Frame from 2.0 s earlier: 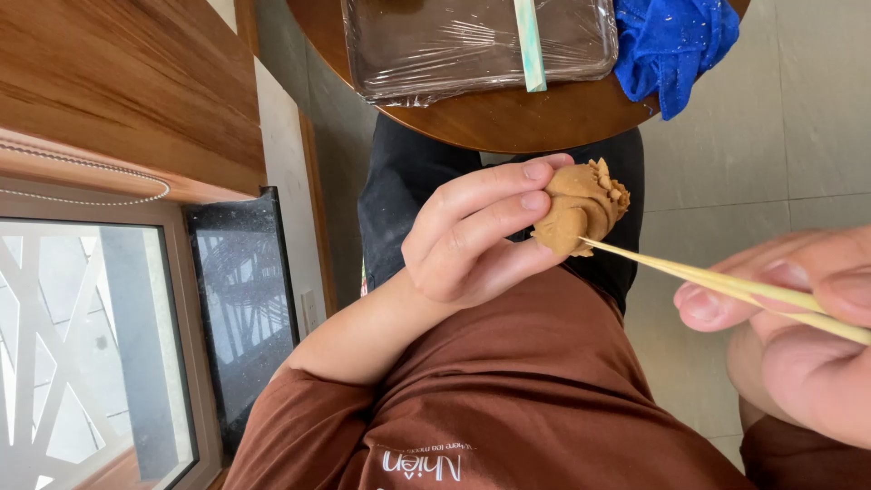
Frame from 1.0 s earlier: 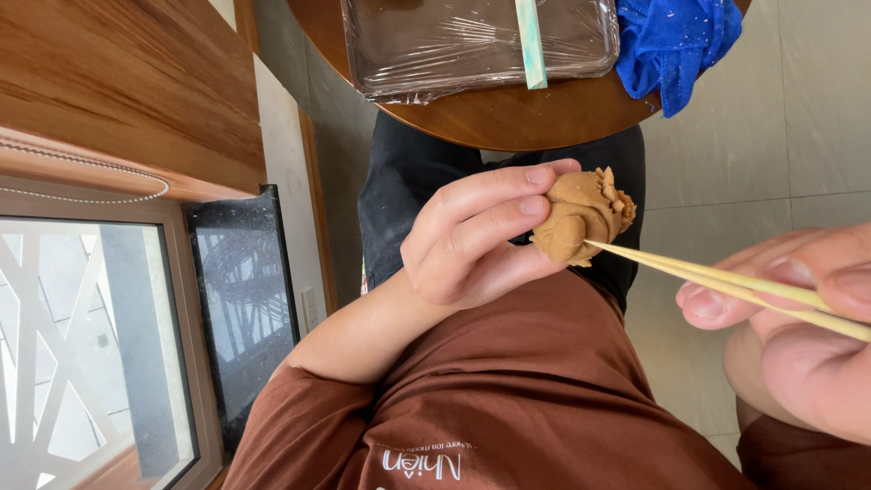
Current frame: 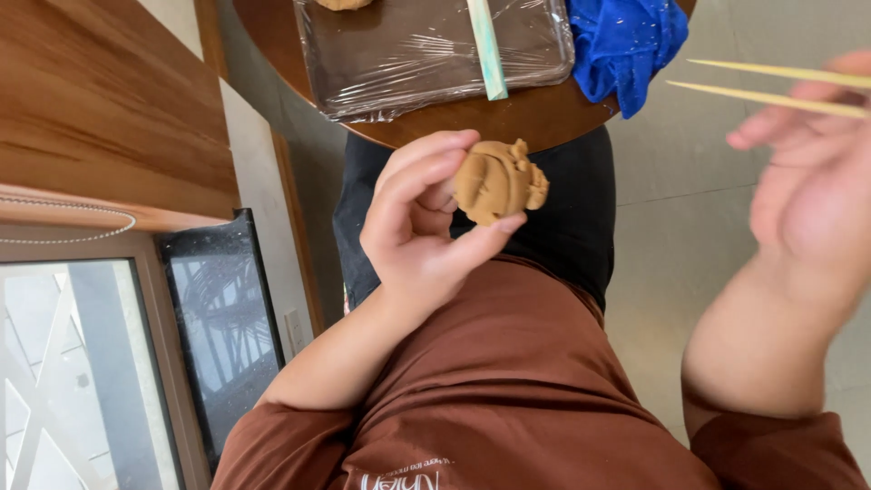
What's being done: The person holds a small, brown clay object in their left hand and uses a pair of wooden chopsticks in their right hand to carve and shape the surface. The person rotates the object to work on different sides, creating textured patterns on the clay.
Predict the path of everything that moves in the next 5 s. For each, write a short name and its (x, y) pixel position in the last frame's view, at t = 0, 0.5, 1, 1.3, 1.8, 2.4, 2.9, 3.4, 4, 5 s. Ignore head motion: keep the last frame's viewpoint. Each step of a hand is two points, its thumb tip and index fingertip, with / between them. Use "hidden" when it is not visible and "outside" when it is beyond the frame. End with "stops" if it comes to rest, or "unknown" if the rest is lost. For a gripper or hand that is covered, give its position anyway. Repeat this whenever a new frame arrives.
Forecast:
carved brown clay figure: (498, 182) (489, 174) (492, 184) (502, 183) (569, 113) (600, 151) (564, 197) (548, 181) (555, 171) (565, 182)
pair of wooden chopsticks: (796, 88) (748, 60) (793, 31) outside (861, 32) (805, 244) (769, 288) (757, 252) (664, 199) (647, 199)
left hand: (512, 219)/(458, 159) (498, 213)/(464, 154) (501, 220)/(475, 159) (512, 218)/(484, 157) (572, 169)/(539, 87) (588, 172)/(571, 148) (568, 208)/(531, 194) (555, 228)/(526, 154) (568, 216)/(526, 146) (573, 217)/(531, 160)
right hand: outside/(831, 62) (741, 28)/(709, 45) outside/(744, 10) outside outside/(860, 2) outside/(835, 229) outside/(792, 276) (832, 267)/(782, 229) (611, 208)/(569, 174) (580, 218)/(560, 200)

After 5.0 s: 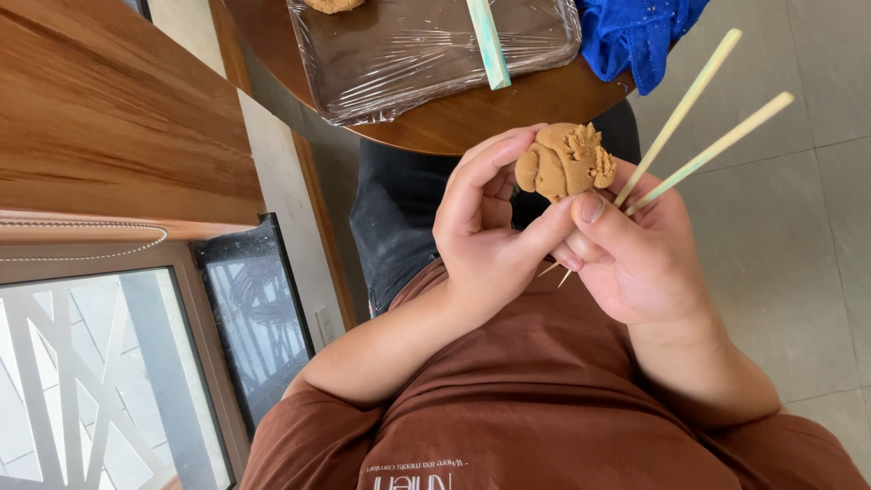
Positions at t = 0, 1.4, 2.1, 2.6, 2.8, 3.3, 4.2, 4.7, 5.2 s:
carved brown clay figure: (565, 162) (573, 225) (554, 220) (528, 203) (521, 186) (538, 144) outside outside outside
pair of wooden chopsticks: (656, 174) (654, 172) (653, 164) (763, 131) (785, 104) (704, 19) outside outside outside
left hand: (576, 199)/(525, 141) (514, 219)/(547, 206) (512, 237)/(543, 199) (485, 218)/(531, 182) (480, 200)/(520, 173) (500, 169)/(528, 117) outside outside outside
right hand: (582, 201)/(563, 182) (617, 232)/(568, 211) (596, 221)/(576, 212) (743, 100)/(659, 151) (806, 55)/(691, 77) outside/(613, 24) outside outside outside

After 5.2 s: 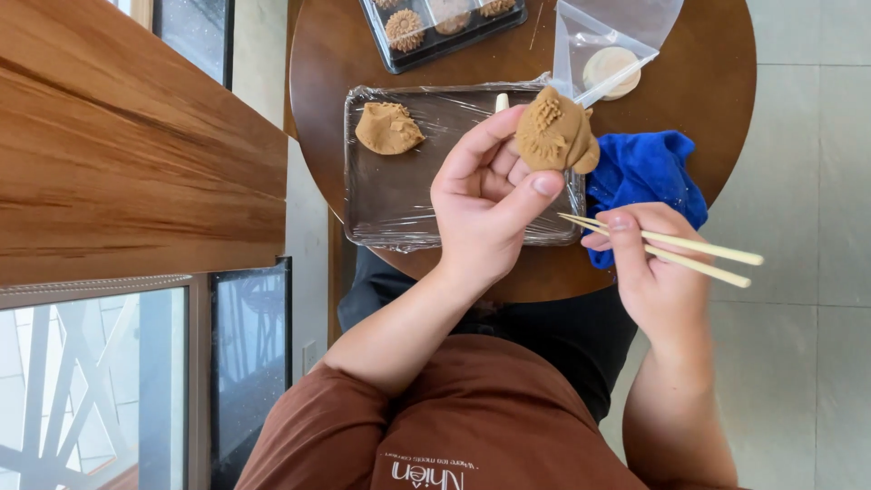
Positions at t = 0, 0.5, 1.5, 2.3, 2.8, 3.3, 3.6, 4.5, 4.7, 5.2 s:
carved brown clay figure: (555, 133) (554, 152) (509, 188) (511, 174) (518, 179) (517, 193) (516, 214) (516, 248) (519, 253) (523, 255)
pair of wooden chopsticks: (659, 245) (646, 234) (698, 262) (640, 306) (642, 207) (660, 211) (702, 300) (673, 324) stops
left hand: (553, 183)/(518, 115) (525, 176)/(562, 150) (475, 199)/(511, 196) (483, 199)/(510, 164) (489, 201)/(521, 171) (485, 216)/(516, 180) (484, 239)/(514, 191) (490, 277)/(505, 214) (491, 281)/(508, 218) (490, 284)/(512, 220)
right hand: (620, 210)/(598, 224) (607, 210)/(595, 229) (732, 237)/(687, 245) (559, 255)/(538, 279) (592, 176)/(583, 205) (599, 171)/(590, 192) (775, 295)/(717, 293) (629, 293)/(689, 310) (630, 296)/(688, 312) (627, 307)/(683, 308)

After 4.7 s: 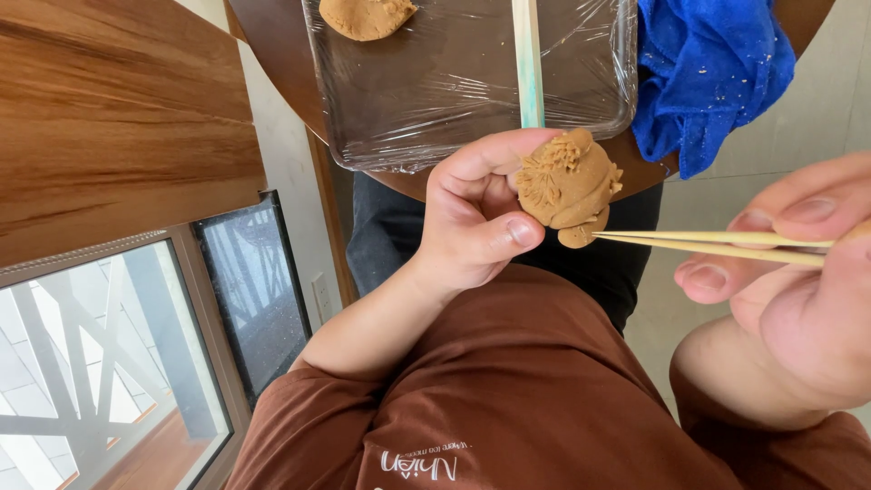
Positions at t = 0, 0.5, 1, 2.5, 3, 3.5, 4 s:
carved brown clay figure: (568, 185) (573, 189) (572, 190) (583, 216) (588, 216) stops
pair of wooden chopsticks: (762, 245) (754, 244) (751, 245) (770, 271) (770, 269) (770, 262) (772, 262)
left hand: (534, 230)/(546, 137) (534, 234)/(552, 139) (534, 235)/(552, 137) (550, 265)/(557, 162) (559, 262)/(564, 161) stops
right hand: (701, 211)/(789, 227) (695, 224)/(783, 223) (696, 219)/(779, 225) (736, 297)/(810, 254) (736, 289)/(801, 254) (859, 227)/(801, 235) (865, 229)/(799, 236)

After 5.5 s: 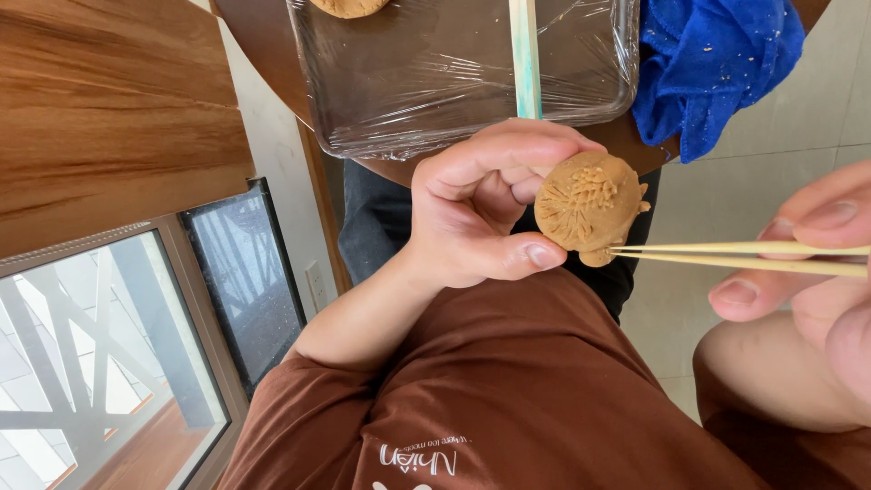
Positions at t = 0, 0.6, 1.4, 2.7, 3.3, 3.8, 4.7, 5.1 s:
pair of wooden chopsticks: (776, 256) (774, 252) (775, 250) (800, 255) (789, 273) stops
left hand: (556, 255)/(559, 149) (555, 255)/(560, 147) (556, 255)/(560, 148) (552, 247)/(560, 130) (559, 253)/(573, 146) stops
right hand: (763, 286)/(820, 238) outside/(805, 223) outside/(808, 224) (753, 275)/(808, 264) (749, 334)/(806, 257) (723, 303)/(798, 307) (732, 313)/(823, 247) (790, 313)/(841, 250)

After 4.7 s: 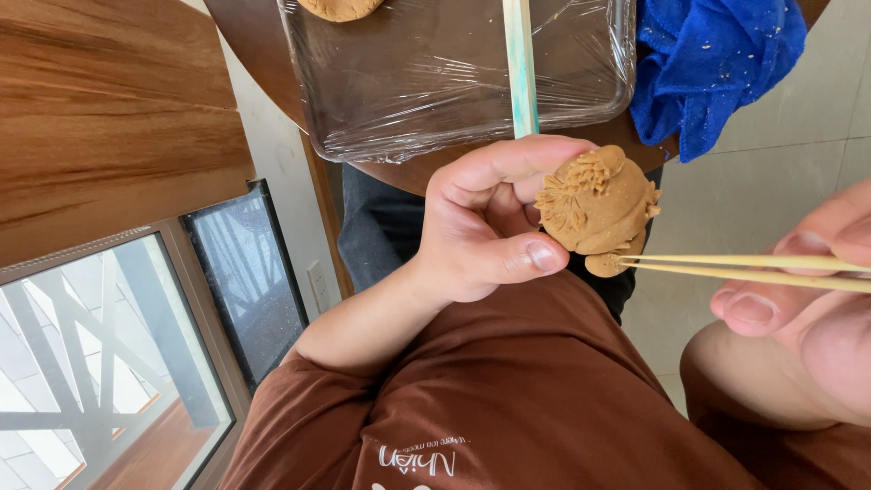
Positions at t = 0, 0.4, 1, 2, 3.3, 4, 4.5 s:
carved brown clay figure: (597, 207) (595, 204) (599, 203) (598, 206) (598, 205) (596, 191) (596, 180)
pair of wooden chopsticks: (789, 269) (790, 276) (791, 266) (790, 266) (792, 265) (810, 257) (798, 266)
left hand: (556, 258)/(571, 152) (557, 256)/(568, 148) (562, 254)/(569, 147) (559, 257)/(571, 150) (562, 257)/(568, 150) (562, 244)/(566, 133) (558, 233)/(564, 134)
right hand: (737, 313)/(830, 245) (797, 313)/(850, 249) (780, 297)/(833, 236) (731, 306)/(814, 248) (723, 307)/(813, 259) (769, 277)/(786, 298) (733, 288)/(805, 253)

